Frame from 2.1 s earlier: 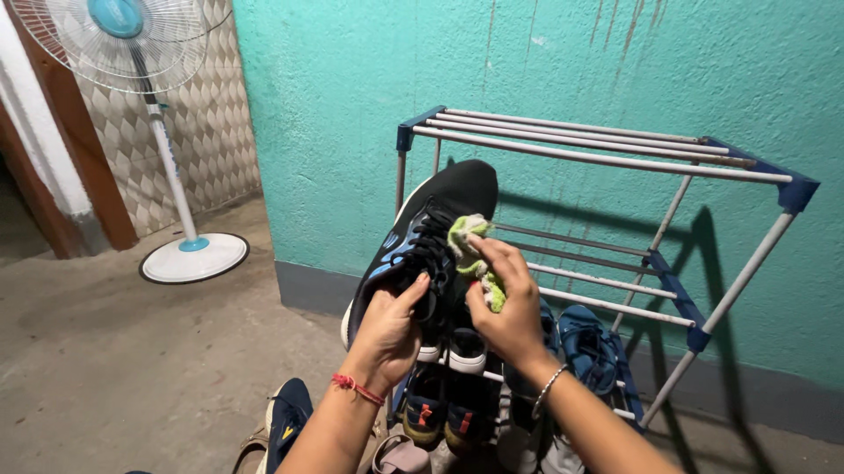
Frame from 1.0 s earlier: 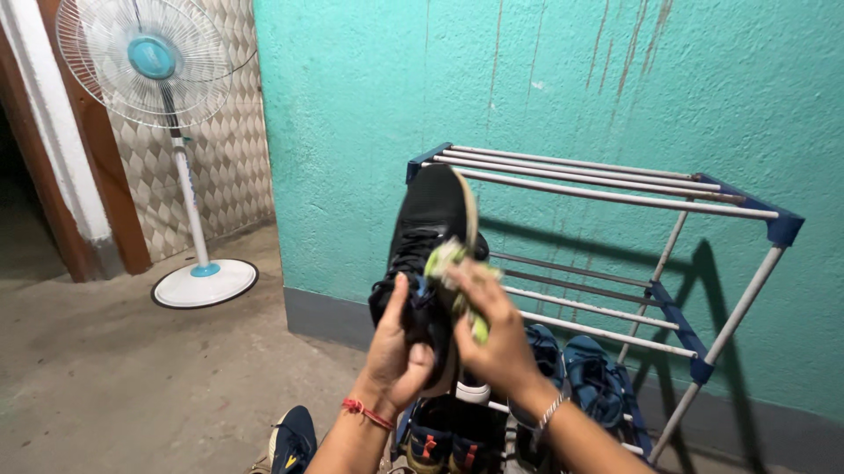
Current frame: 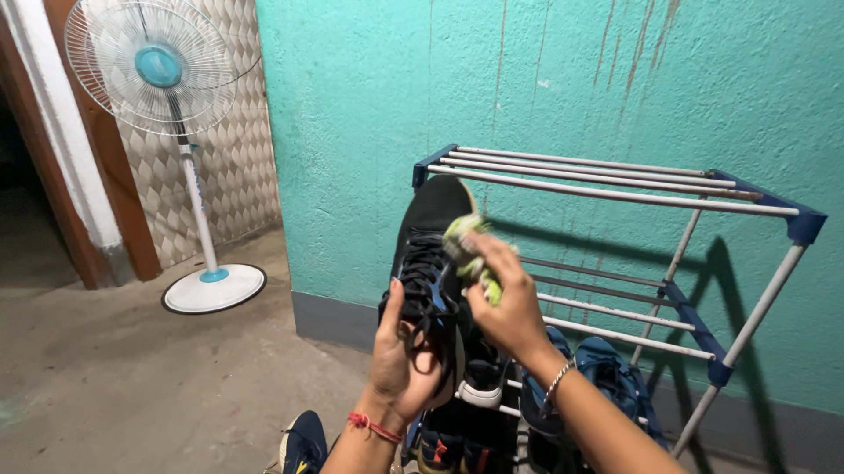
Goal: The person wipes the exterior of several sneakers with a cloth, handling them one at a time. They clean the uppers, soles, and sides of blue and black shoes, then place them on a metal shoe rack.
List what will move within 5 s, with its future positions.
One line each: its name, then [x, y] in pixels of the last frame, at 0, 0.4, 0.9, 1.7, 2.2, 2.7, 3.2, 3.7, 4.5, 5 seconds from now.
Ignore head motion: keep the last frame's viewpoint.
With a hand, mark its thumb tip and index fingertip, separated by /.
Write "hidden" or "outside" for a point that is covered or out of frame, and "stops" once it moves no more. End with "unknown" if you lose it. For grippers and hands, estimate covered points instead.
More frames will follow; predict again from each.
black sneaker with cream sole and blue accents: [427, 274] [441, 282] [433, 281] [441, 290] [436, 286] [448, 297] [421, 296] [403, 286] [402, 278] [408, 302]
green and white cloth: [470, 250] [495, 231] [489, 232] [478, 228] [483, 269] [471, 248] [455, 283] [445, 351] [489, 334] [487, 286]
left hand: [395, 281]/[436, 276] [447, 343]/[445, 324] [442, 339]/[437, 313] [432, 327]/[440, 322] [428, 325]/[438, 322] [439, 328]/[457, 319] [403, 321]/[438, 315] [388, 320]/[425, 314] [382, 314]/[398, 303] [471, 371]/[449, 346]
right hand: [480, 288]/[465, 236] [503, 260]/[501, 209] [501, 268]/[492, 222] [493, 270]/[476, 219] [496, 302]/[479, 252] [483, 287]/[468, 239] [478, 313]/[447, 283] [469, 380]/[436, 355] [488, 371]/[491, 321] [501, 319]/[480, 273]

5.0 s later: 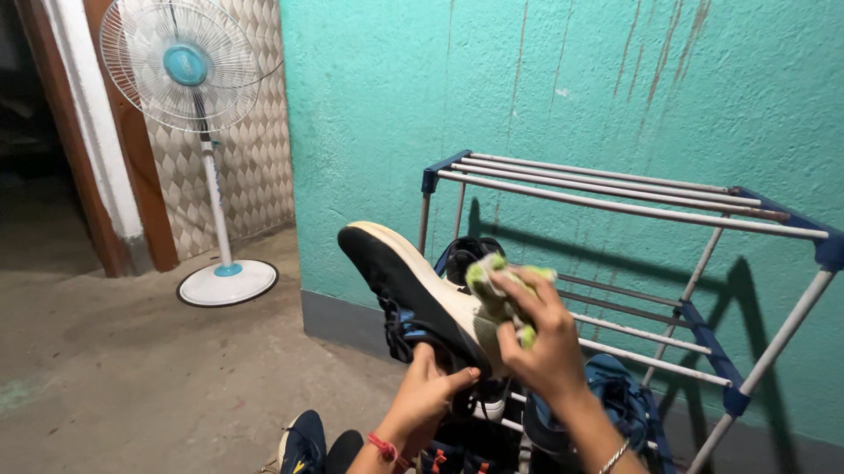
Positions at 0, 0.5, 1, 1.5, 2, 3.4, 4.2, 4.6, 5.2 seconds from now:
black sneaker with cream sole and blue accents: [415, 300] [388, 302] [391, 305] [372, 304] [385, 327] [390, 308] [447, 317] [436, 307] [433, 311]
green and white cloth: [496, 290] [482, 319] [489, 332] [446, 318] [442, 315] [486, 306] [509, 291] [489, 323] [492, 316]
left hand: [475, 375]/[455, 348] [443, 356]/[425, 326] [456, 370]/[435, 337] [450, 363]/[426, 331] [432, 365]/[420, 345] [427, 325]/[429, 325] [428, 287]/[470, 290] [390, 281]/[452, 279] [372, 294]/[431, 287]
right hand: [508, 324]/[490, 276] [493, 355]/[457, 329] [501, 371]/[465, 335] [460, 358]/[422, 325] [458, 362]/[421, 327] [491, 350]/[465, 300] [508, 347]/[486, 291] [492, 366]/[468, 318] [496, 351]/[477, 300]

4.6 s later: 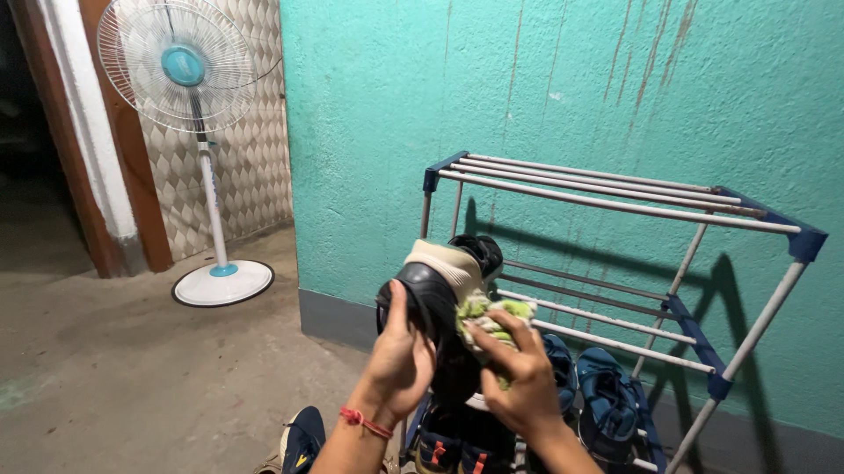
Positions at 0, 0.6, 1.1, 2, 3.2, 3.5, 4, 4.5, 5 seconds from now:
black sneaker with cream sole and blue accents: [438, 305] [434, 310] [414, 304] [423, 322] [417, 329] [421, 320] [440, 321] [435, 313] [445, 305]
green and white cloth: [488, 321] [491, 315] [479, 322] [533, 273] [495, 285] [542, 279] [481, 314] [469, 319] [486, 342]
left hand: [393, 280]/[452, 279] [375, 293]/[432, 287] [343, 292]/[410, 278] [425, 325]/[435, 318] [445, 363]/[447, 382] [430, 360]/[438, 363] [432, 347]/[449, 336] [418, 332]/[439, 328] [415, 329]/[444, 320]
right hand: [492, 363]/[468, 316] [495, 348]/[477, 299] [482, 360]/[462, 312] [529, 317]/[527, 270] [506, 329]/[478, 293] [544, 318]/[518, 277] [499, 352]/[478, 312] [488, 354]/[465, 314] [492, 376]/[478, 328]

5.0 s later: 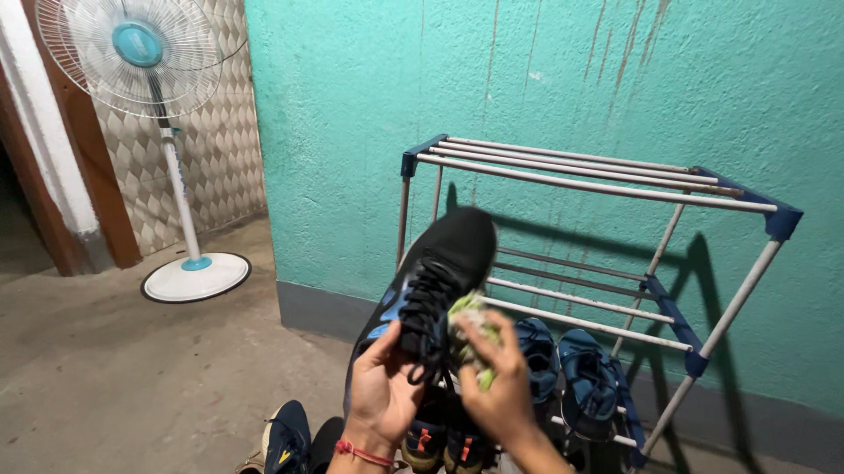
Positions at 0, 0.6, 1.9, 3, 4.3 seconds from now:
black sneaker with cream sole and blue accents: [425, 296] [419, 277] [415, 306] [513, 271] [514, 257]
green and white cloth: [468, 332] [459, 340] [462, 335] [606, 319] [600, 323]
left hand: [394, 323]/[424, 312] [378, 315]/[400, 301] [398, 332]/[432, 318] [492, 279]/[508, 271] [529, 300]/[497, 265]
right hand: [475, 366]/[460, 318] [462, 368]/[454, 326] [480, 376]/[451, 349] [594, 342]/[577, 311] [582, 347]/[566, 314]

